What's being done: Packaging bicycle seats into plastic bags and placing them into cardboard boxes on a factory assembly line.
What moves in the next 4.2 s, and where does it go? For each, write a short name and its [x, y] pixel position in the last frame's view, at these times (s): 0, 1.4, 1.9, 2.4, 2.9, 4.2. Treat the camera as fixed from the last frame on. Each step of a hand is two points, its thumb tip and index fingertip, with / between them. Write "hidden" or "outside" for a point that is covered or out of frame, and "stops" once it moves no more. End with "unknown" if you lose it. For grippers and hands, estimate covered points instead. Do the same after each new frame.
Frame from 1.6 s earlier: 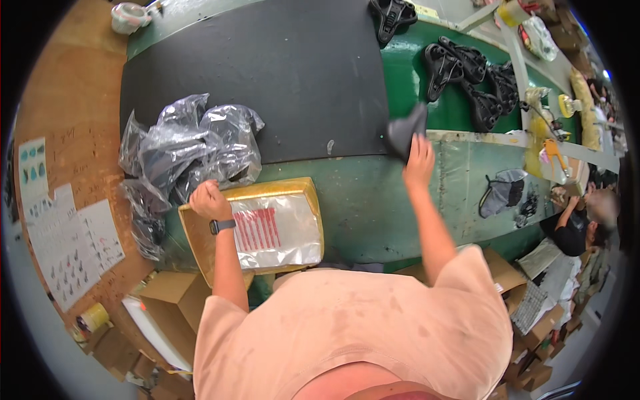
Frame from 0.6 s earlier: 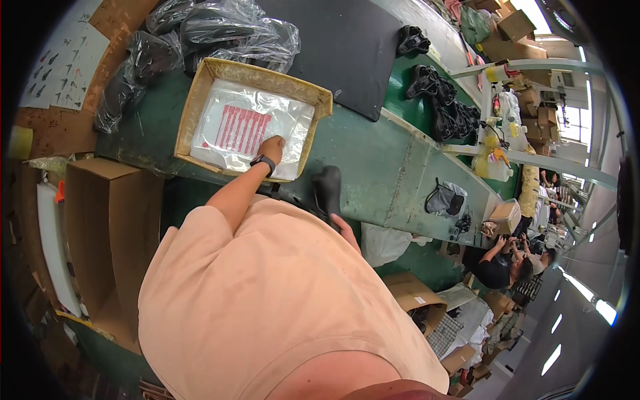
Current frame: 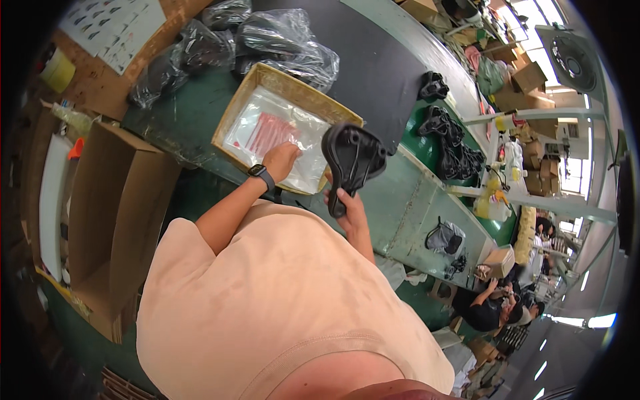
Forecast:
black bicycle seat: [351, 160] [340, 144] [198, 38] [199, 51] stops
black bicycle seat: [451, 164] [451, 164] [451, 164] [451, 164] [451, 159] [388, 200]
clear plastic bag: [277, 138] [336, 147] [200, 35] [199, 51] stops
clear plastic bag: hidden hidden [299, 138] [371, 145] [342, 134] [319, 175]
left hand: [295, 153]/[296, 153] [295, 192]/[298, 185] [239, 59]/[238, 53] [362, 193]/[377, 170] [324, 141]/[330, 127] [340, 131]/[340, 130]
right hand: [340, 188]/[336, 176] [322, 186]/[331, 166] [343, 179]/[343, 157] [409, 195]/[379, 172] [433, 157]/[438, 158] [389, 227]/[375, 220]

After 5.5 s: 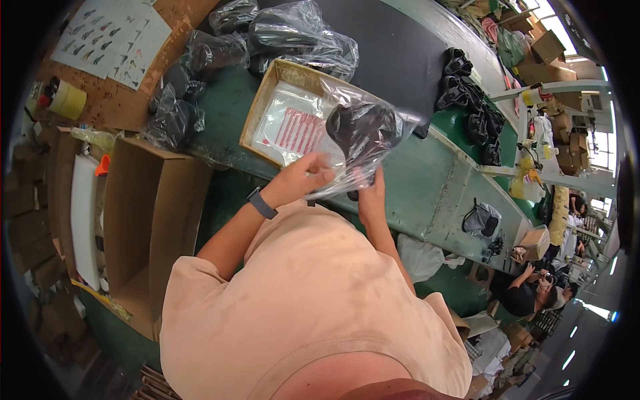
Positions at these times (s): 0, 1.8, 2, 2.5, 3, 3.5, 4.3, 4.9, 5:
black bicycle seat: hidden [395, 179] [379, 193] [377, 204] [370, 160] [336, 123] [342, 140] stops
clear plastic bag: hidden [280, 128] [287, 125] [300, 124] [317, 128] [295, 126] [298, 131] [318, 129] [341, 128]
left hand: [331, 174]/[329, 169] [344, 155]/[335, 150] [340, 150]/[335, 149] [335, 136]/[332, 144] [326, 142]/[323, 146] [283, 139]/[289, 144] [318, 175]/[313, 176] [366, 135]/[365, 140] [386, 171]/[383, 170]
right hand: [356, 171]/[362, 159] [429, 189]/[422, 187] [394, 209]/[415, 211] [391, 221]/[382, 221] [372, 200]/[371, 191] [343, 191]/[342, 174] [347, 205]/[348, 190] [363, 222]/[398, 198] [370, 207]/[404, 192]

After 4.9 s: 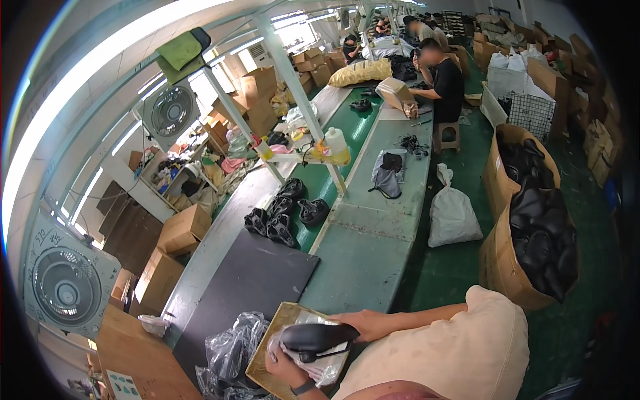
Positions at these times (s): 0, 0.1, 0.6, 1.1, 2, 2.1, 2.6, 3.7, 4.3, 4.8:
black bicycle seat: [316, 338] [322, 332] [269, 309] [248, 364] [242, 347] [242, 347] [242, 347] [242, 347] [242, 347] hidden
black bicycle seat: [313, 212] [313, 212] [313, 212] [309, 216] [371, 279] [376, 282] [375, 293] [318, 330] [303, 320] [277, 276]
clear plastic bag: [308, 352] [305, 338] [261, 305] [248, 364] [242, 347] [242, 347] [242, 347] [242, 347] [242, 347] hidden
clear plastic bag: hidden hidden hidden [313, 354] [311, 352] [313, 353] [314, 355] [307, 363] [311, 355] [272, 276]
left hand: [284, 342]/[288, 341] [302, 334]/[303, 335] [276, 319]/[278, 314] [251, 372]/[237, 373] [336, 331]/[329, 336] [334, 329]/[331, 334] [318, 341]/[314, 343] [336, 347]/[339, 345] [274, 344]/[280, 346] [277, 318]/[285, 316]
right hand: [352, 342]/[331, 319] [349, 331]/[334, 305] [316, 319]/[297, 303] [302, 222]/[308, 216] [377, 291]/[382, 284] [389, 296]/[393, 276] [384, 290]/[386, 302] [343, 341]/[333, 342] [340, 330]/[313, 311] [297, 305]/[293, 287]

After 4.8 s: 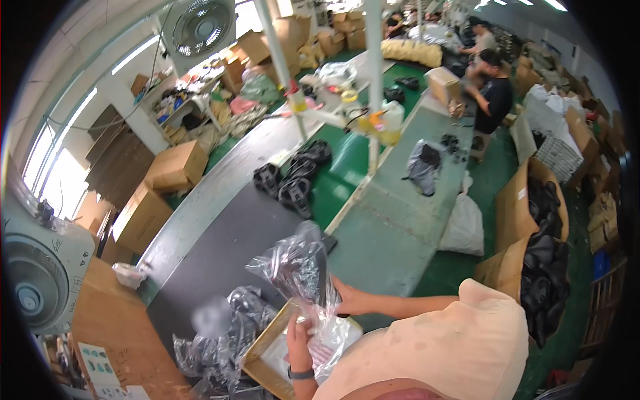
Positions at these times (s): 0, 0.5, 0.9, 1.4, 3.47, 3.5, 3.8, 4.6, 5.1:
black bicycle seat: [302, 268] [229, 304] [249, 303] [252, 303] hidden hidden hidden hidden hidden
black bicycle seat: [295, 195] [294, 193] [301, 200] [386, 291] [334, 311] [335, 307] [340, 300] [356, 309] [344, 319]
clear plastic bag: [297, 268] [233, 305] [249, 304] [252, 303] hidden hidden hidden hidden hidden
clear plastic bag: hidden [307, 341] [307, 341] [312, 342] [310, 353] [311, 352] [315, 348] [336, 348] [328, 351]
left hand: [300, 324]/[306, 319] [238, 331]/[229, 336] [244, 329]/[234, 336] [291, 329]/[282, 330] [300, 365]/[301, 362] [300, 365]/[302, 362] [307, 368]/[311, 365] [346, 350]/[353, 349] [364, 351]/[368, 351]
right hand: [328, 311]/[320, 285] [299, 221]/[306, 204] [302, 215]/[314, 207] [398, 309]/[404, 303] [365, 345]/[357, 342] [367, 343]/[358, 339] [381, 344]/[368, 330] [385, 344]/[377, 333] [378, 350]/[368, 338]

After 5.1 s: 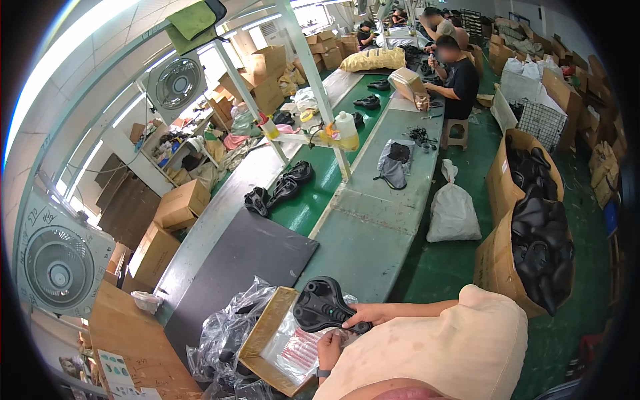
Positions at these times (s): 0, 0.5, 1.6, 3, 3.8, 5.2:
black bicycle seat: [324, 307] [316, 288] [269, 314] [250, 303] stops
black bicycle seat: [257, 201] [257, 201] [257, 201] [267, 202] [371, 267] [380, 288]
clear plastic bag: [315, 340] [311, 339] [262, 308] [250, 304] stops
shallow yellow-taped cardboard box of bags: [288, 342] [288, 342] [288, 342] [311, 355] [297, 337] [291, 342]
left hand: [338, 332]/[344, 332] [288, 347]/[297, 345] [275, 318]/[281, 313] [241, 365]/[247, 371] [247, 342]/[238, 344] [329, 326]/[329, 328]
right hand: [344, 325]/[337, 317] [343, 314]/[331, 302] [302, 311]/[293, 299] [270, 213]/[274, 206] [377, 285]/[387, 259] [390, 301]/[394, 295]

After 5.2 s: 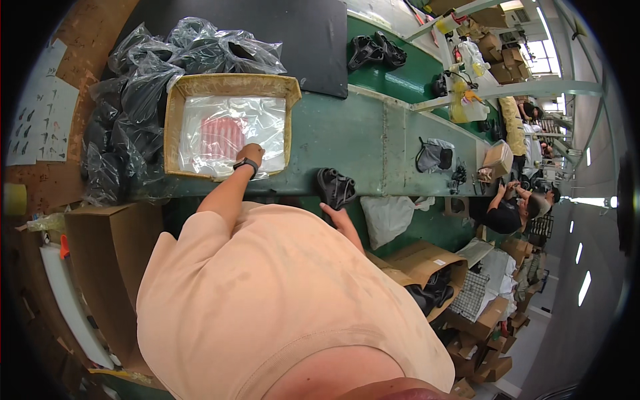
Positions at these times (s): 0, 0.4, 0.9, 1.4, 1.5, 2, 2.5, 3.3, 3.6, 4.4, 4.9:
black bicycle seat: [335, 188] [337, 175] [329, 169] [279, 148] [268, 149] [298, 135] [286, 149] [160, 94] [152, 82] hidden hidden
black bicycle seat: [364, 51] [364, 51] [364, 51] [364, 51] [364, 51] [364, 51] [364, 51] [364, 51] [364, 51] [364, 51] [355, 99]
black bicycle seat: [392, 54] [392, 54] [392, 54] [392, 54] [392, 54] [392, 54] [392, 54] [392, 54] [392, 54] [387, 40] [385, 80]
clear plastic bag: [230, 135] [232, 134] [234, 133] [233, 148] [227, 150] [233, 163] [282, 153] [158, 95] [152, 82] hidden hidden
left hand: [266, 150]/[263, 151] [266, 148]/[264, 149] [264, 151]/[260, 152] [277, 179]/[275, 179] [273, 180]/[273, 182] [198, 160]/[205, 159] [282, 218]/[285, 212] [193, 84]/[196, 79] [282, 91]/[279, 82] [287, 84]/[281, 80] [288, 87]/[276, 85]
right hand: [324, 204]/[328, 204] [337, 184]/[326, 188] [329, 189]/[321, 186] [295, 179]/[286, 167] [288, 178]/[281, 168] [309, 185]/[297, 165] [295, 178]/[308, 151] [320, 193]/[321, 170] [326, 178]/[327, 156] [378, 49]/[381, 35] [375, 85]/[375, 83]

